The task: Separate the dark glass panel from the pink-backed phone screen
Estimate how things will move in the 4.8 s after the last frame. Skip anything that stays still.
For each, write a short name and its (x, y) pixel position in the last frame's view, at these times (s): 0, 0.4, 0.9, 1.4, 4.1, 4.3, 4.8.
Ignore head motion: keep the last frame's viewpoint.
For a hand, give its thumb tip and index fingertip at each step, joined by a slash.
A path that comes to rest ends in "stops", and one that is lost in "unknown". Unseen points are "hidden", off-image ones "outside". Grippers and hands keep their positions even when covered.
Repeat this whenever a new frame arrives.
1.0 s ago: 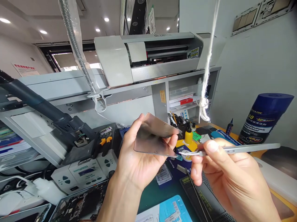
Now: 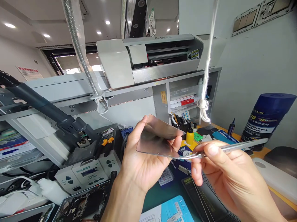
dark glass phone screen: (158, 138) (158, 137) (160, 136) (160, 132) (152, 138) (160, 143) (154, 208)
metal tweezers: (225, 149) (218, 147) (215, 146) (203, 147) (235, 170) (245, 177) (240, 155)
left hand: (151, 120)/(154, 125) (151, 121)/(156, 124) (152, 121)/(156, 123) (149, 121)/(155, 125) (141, 117)/(149, 129) (147, 123)/(158, 136) (107, 216)/outside
right hand: (204, 141)/(197, 163) (200, 139)/(195, 166) (199, 137)/(197, 168) (195, 135)/(194, 155) (222, 149)/(224, 189) (202, 175)/(197, 167) (173, 184)/(202, 210)

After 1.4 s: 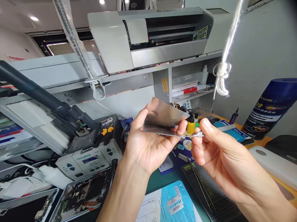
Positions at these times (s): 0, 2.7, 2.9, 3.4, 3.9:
dark glass phone screen: (162, 118) (154, 122) (163, 128) (158, 192) hidden
metal tweezers: (211, 131) (247, 153) (260, 160) hidden hidden
left hand: (150, 108)/(156, 111) (141, 102)/(151, 110) (149, 108)/(161, 119) (106, 200)/(159, 221) unknown
right hand: (202, 119)/(200, 140) (233, 133)/(232, 174) (209, 159)/(202, 152) (181, 166)/(212, 194) unknown

